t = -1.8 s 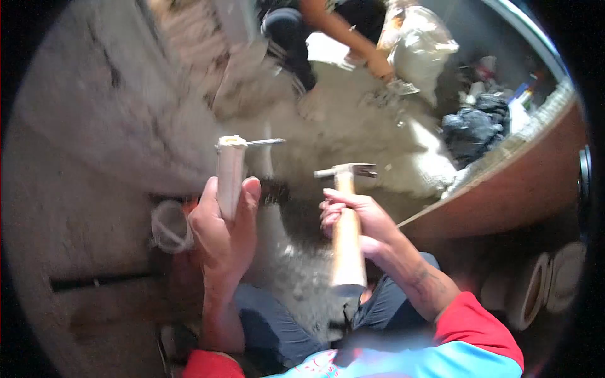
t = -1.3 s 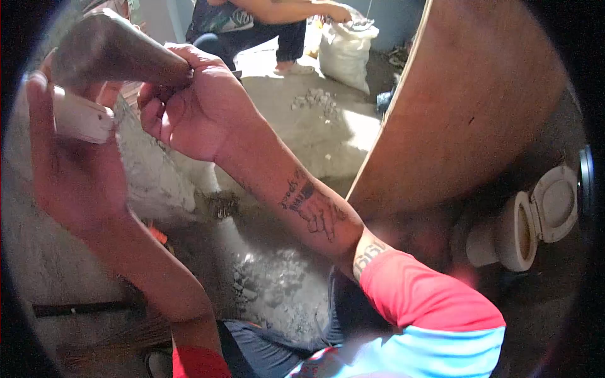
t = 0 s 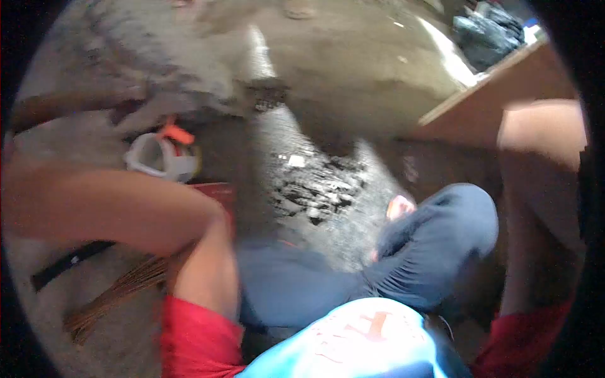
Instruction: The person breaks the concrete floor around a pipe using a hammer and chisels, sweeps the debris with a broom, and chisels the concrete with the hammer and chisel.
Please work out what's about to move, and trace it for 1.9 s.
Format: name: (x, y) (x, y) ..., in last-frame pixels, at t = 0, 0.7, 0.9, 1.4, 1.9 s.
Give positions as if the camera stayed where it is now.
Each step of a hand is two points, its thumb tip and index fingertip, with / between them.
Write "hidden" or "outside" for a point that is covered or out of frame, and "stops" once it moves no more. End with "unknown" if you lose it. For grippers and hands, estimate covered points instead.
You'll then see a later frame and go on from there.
wooden-handled claw hammer: hidden (92, 57) (91, 41) (89, 39) (73, 30)

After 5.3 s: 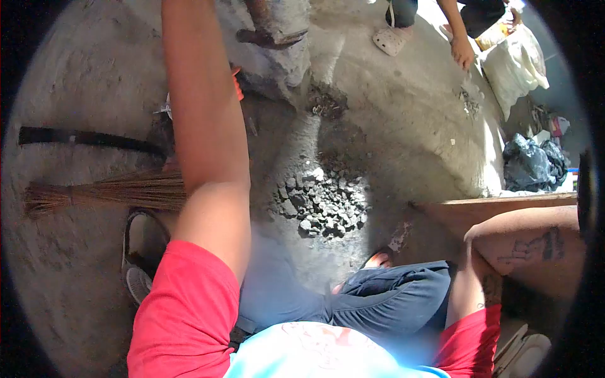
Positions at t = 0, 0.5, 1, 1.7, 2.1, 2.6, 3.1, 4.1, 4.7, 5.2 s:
wooden-handled claw hammer: hidden hidden hidden (392, 118) (367, 114) (351, 109) (337, 102) (356, 100) (337, 105) (350, 99)
nail chisel with white handle: hidden hidden hidden (321, 96) (303, 98) (312, 96) stops

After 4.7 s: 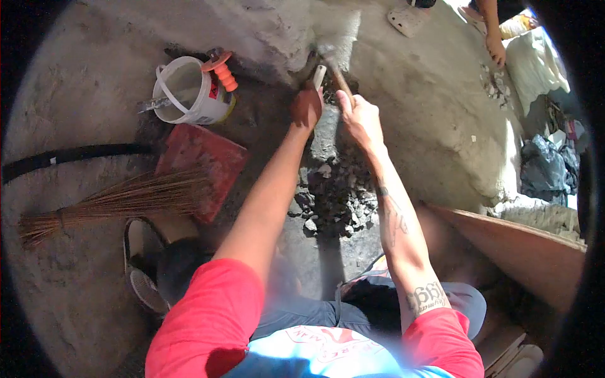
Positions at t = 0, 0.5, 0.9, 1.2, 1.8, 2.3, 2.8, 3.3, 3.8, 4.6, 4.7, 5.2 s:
wooden-handled claw hammer: (347, 94) (363, 89) (354, 86) (352, 89) (344, 96) (367, 90) (356, 91) (359, 92) (374, 100) (382, 106) (384, 104) (393, 113)
nail chisel with white handle: (318, 80) (314, 82) (320, 81) (316, 79) (319, 81) (317, 84) (318, 81) (320, 80) (311, 87) (320, 91) (328, 94) (362, 98)
left hand: (323, 85)/(314, 85) (320, 84)/(311, 86) (323, 88)/(314, 89) (323, 85)/(313, 86) (324, 85)/(316, 87) (323, 87)/(314, 90) (325, 84)/(316, 86) (325, 85)/(315, 85) (317, 94)/(306, 93) (326, 97)/(314, 97) (335, 102)/(323, 99) (359, 109)/(353, 104)
right hand: (340, 91)/(349, 103) (356, 89)/(361, 107) (349, 85)/(354, 103) (346, 90)/(353, 103) (337, 99)/(347, 108) (361, 87)/(363, 99) (348, 91)/(355, 102) (351, 93)/(358, 102) (370, 97)/(370, 114) (373, 97)/(374, 113) (375, 97)/(375, 113) (388, 109)/(387, 127)

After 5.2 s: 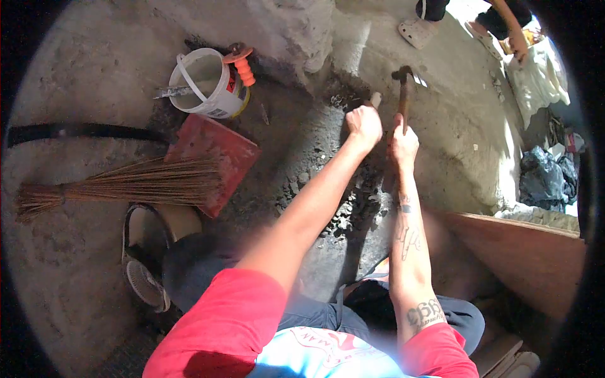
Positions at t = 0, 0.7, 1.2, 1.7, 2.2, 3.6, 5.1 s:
nail chisel with white handle: (373, 103) (336, 92) (345, 93) (346, 95) (348, 96) (339, 91) (344, 94)
left hand: (369, 113)/(364, 108) (341, 88)/(334, 97) (347, 92)/(337, 98) (351, 95)/(338, 97) (355, 98)/(342, 97) (342, 102)/(329, 98) (349, 95)/(338, 98)

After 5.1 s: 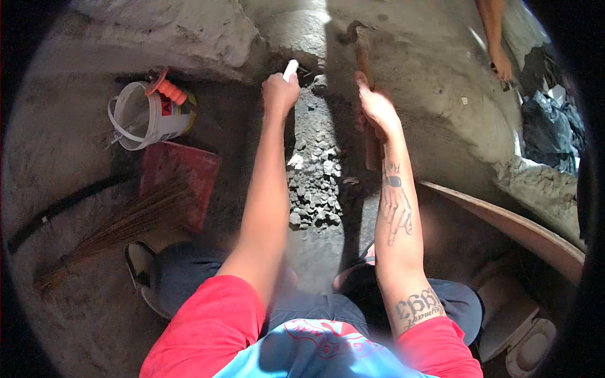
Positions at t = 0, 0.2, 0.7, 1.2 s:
nail chisel with white handle: (288, 74) (295, 78) (290, 90) (288, 86)
left hand: (294, 74)/(284, 79) (301, 84)/(289, 87) (297, 94)/(287, 104) (291, 94)/(280, 98)

